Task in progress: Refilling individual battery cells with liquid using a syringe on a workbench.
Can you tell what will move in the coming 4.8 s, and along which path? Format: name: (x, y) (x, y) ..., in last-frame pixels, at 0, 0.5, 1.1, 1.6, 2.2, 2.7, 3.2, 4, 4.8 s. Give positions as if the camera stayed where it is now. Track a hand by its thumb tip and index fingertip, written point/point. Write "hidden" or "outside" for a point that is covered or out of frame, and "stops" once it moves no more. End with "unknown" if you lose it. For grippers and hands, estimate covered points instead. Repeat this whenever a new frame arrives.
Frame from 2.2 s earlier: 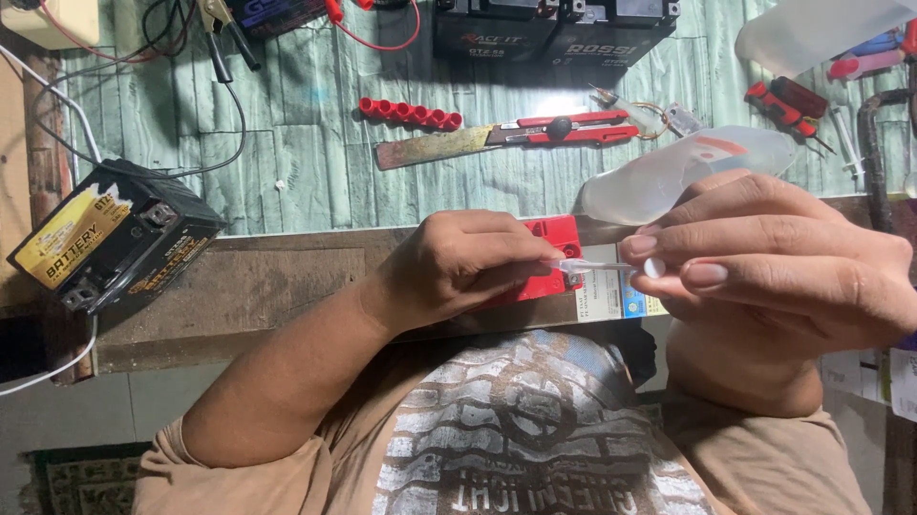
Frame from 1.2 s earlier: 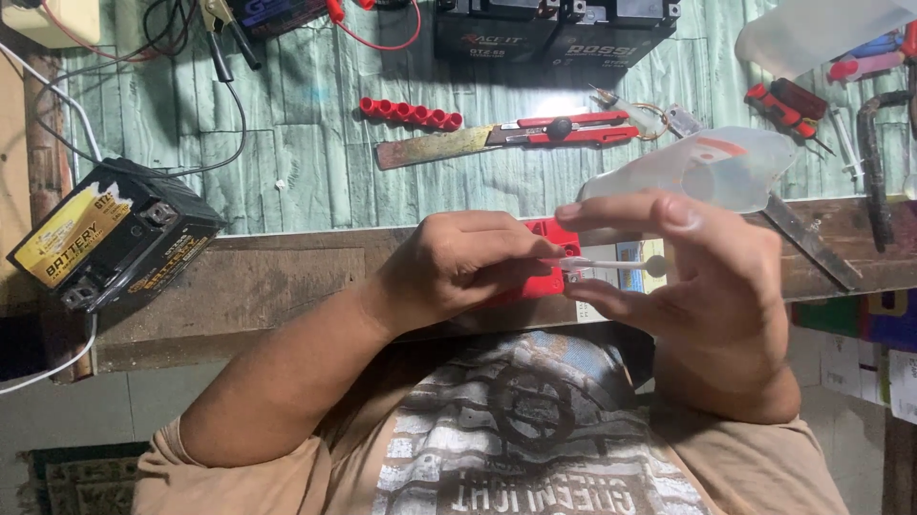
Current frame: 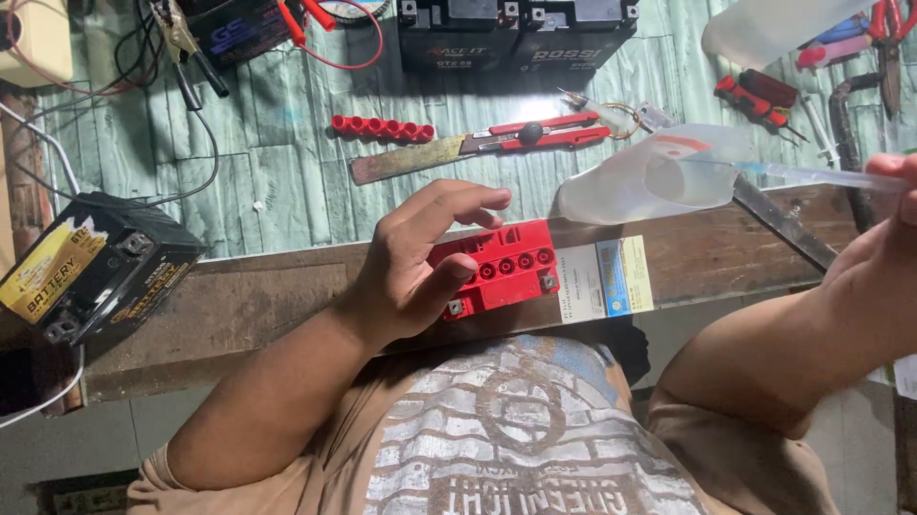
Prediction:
thin clear syringe with white plunger and blue needle hub: (831, 177) (832, 168) (819, 166) (804, 166) (742, 280) (573, 263) (523, 263) (518, 267) (535, 269)
left hand: (465, 263)/(504, 199) (476, 251)/(506, 199) (476, 250)/(506, 199) (478, 252)/(508, 199) (452, 236)/(503, 194) (460, 234)/(504, 198) (491, 254)/(515, 230) (500, 284)/(520, 260) (505, 286)/(526, 261)
right hand: outside/(894, 179) (854, 165)/(855, 161) (853, 160)/(850, 163) (852, 160)/(903, 136) (812, 289)/(825, 270) (587, 269)/(638, 251) (535, 273)/(553, 250) (533, 280)/(525, 259) (557, 283)/(564, 267)

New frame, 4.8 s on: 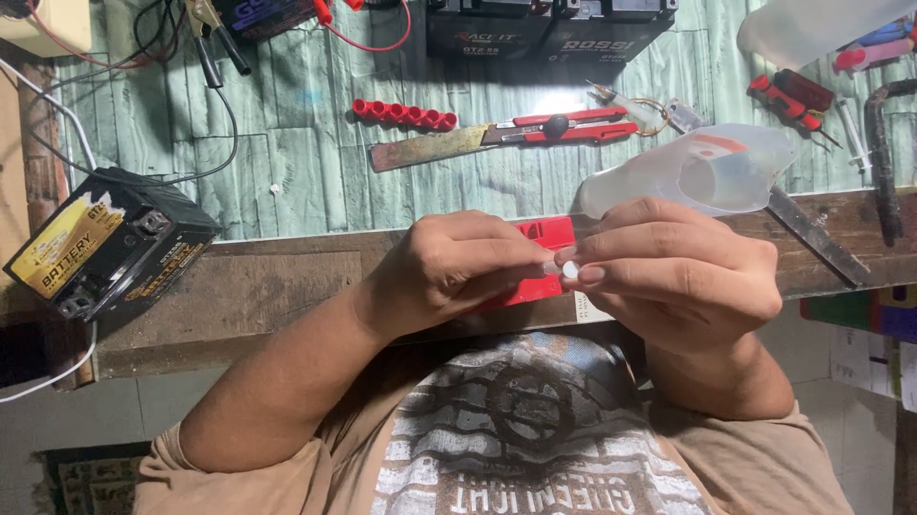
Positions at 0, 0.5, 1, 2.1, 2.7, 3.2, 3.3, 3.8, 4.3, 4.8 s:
thin clear syringe with white plunger and blue needle hub: (559, 269) (562, 269) (568, 270) (579, 271) (574, 265) (656, 254) (797, 228) (877, 178) (859, 178) (851, 177)
left hand: (526, 284)/(549, 260) (529, 283)/(554, 260) (528, 285)/(551, 261) (534, 284)/(552, 261) (522, 274)/(543, 255) (496, 226)/(532, 215) (485, 214)/(521, 203) (495, 209)/(521, 202) (500, 216)/(524, 204) (504, 219)/(525, 205)
right hand: (582, 285)/(591, 268) (592, 290)/(611, 268) (601, 295)/(641, 277) (641, 306)/(688, 286) (547, 294)/(623, 241) (641, 237)/(865, 237) (807, 218)/(897, 211) outside (915, 175)/(907, 187) outside

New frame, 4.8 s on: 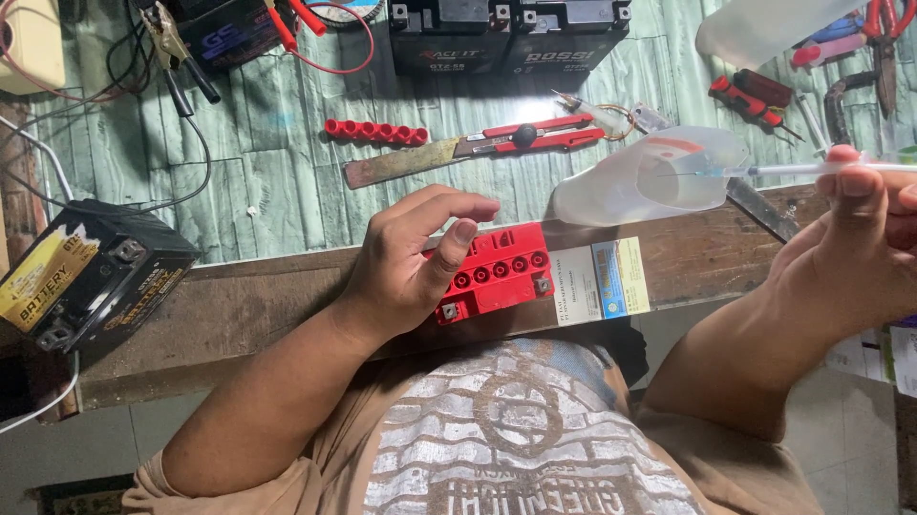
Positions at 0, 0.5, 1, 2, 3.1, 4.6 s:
thin clear syringe with white plunger and blue needle hub: (805, 169) (795, 166) (781, 254) (517, 268) (522, 272) (538, 273)
left hand: (468, 227)/(493, 213) (469, 226)/(494, 213) (458, 226)/(492, 212) (469, 236)/(495, 222) (500, 290)/(517, 267) (505, 287)/(523, 268)
right hand: (867, 163)/(878, 202) (866, 156)/(877, 180) (845, 259)/(815, 262) (532, 279)/(537, 262) (539, 281)/(539, 269) (565, 274)/(599, 277)

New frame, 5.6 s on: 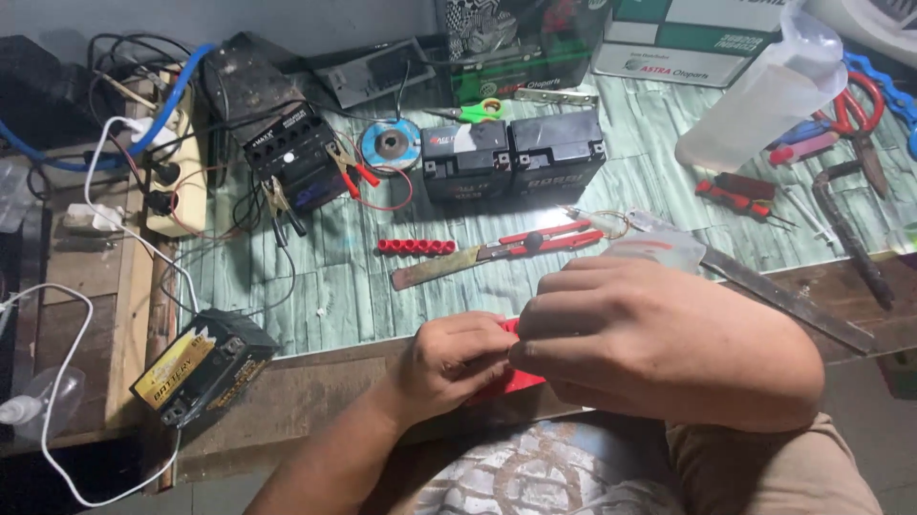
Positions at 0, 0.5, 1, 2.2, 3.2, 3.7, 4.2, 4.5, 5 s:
thin clear syringe with white plunger and blue needle hub: hidden hidden (519, 357) hidden (525, 343) (530, 341) (603, 356) (777, 326) (730, 275)
left hand: (512, 360)/(519, 347) (516, 368)/(526, 356) (515, 367)/(526, 351) (516, 365)/(522, 345) (497, 321)/(525, 314) (499, 322)/(527, 320) (474, 318)/(509, 295) (592, 306)/(627, 278) (678, 286)/(704, 269)
right hand: (536, 355)/(572, 360) (541, 359)/(574, 367) (553, 367)/(577, 361) (527, 372)/(557, 324) (534, 357)/(553, 298) (538, 362)/(557, 305) (573, 372)/(687, 332) (735, 310)/(804, 322) (713, 275)/(881, 287)

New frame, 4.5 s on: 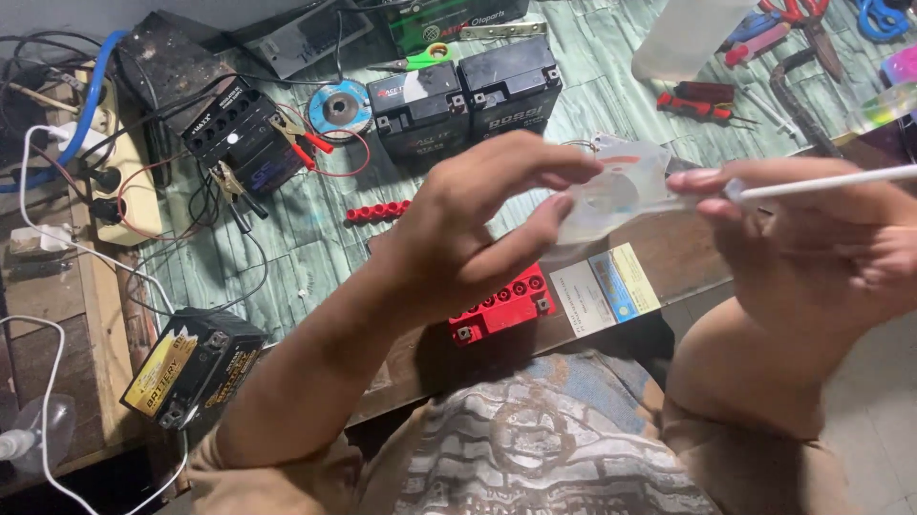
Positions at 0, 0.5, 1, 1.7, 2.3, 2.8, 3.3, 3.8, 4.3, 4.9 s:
thin clear syringe with white plunger and blue needle hub: (745, 193) (696, 157) (676, 163) (669, 166) (667, 167) (645, 276) (544, 279) (507, 281) stops
left hand: (563, 207)/(593, 171) (648, 182)/(670, 158) (641, 172)/(658, 164) (641, 174)/(651, 168) (639, 175)/(651, 167) (572, 172)/(561, 170) (490, 212)/(501, 212) (489, 250)/(499, 242) (488, 257)/(494, 248) (494, 283)/(513, 272)
right hand: (704, 190)/(770, 180) (680, 164)/(837, 123) (664, 165)/(786, 150) (662, 174)/(723, 165) (665, 172)/(694, 168) (671, 280)/(714, 264) (558, 288)/(580, 271) (519, 293)/(526, 273) (505, 289)/(504, 271) (509, 284)/(496, 275)

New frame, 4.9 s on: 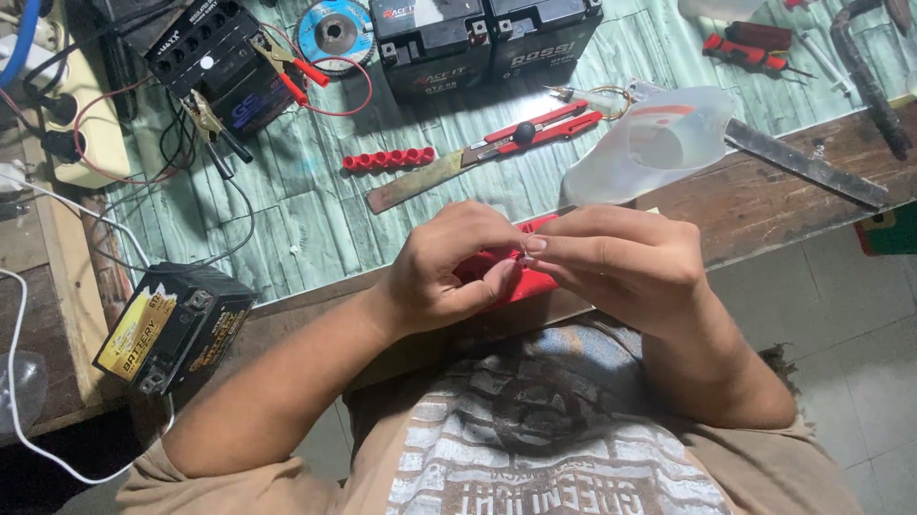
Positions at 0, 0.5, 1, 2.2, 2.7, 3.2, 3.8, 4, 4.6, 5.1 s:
thin clear syringe with white plunger and blue needle hub: (526, 257) (530, 256) (531, 259) (537, 261) (538, 262) stops
right hand: (535, 261)/(523, 251) (541, 253)/(530, 259) (541, 258)/(527, 272) (548, 282)/(551, 264) (551, 278)/(554, 263) (551, 281)/(557, 263) (548, 280)/(561, 263) (551, 279)/(563, 261) (551, 279)/(565, 264) (558, 276)/(569, 264)

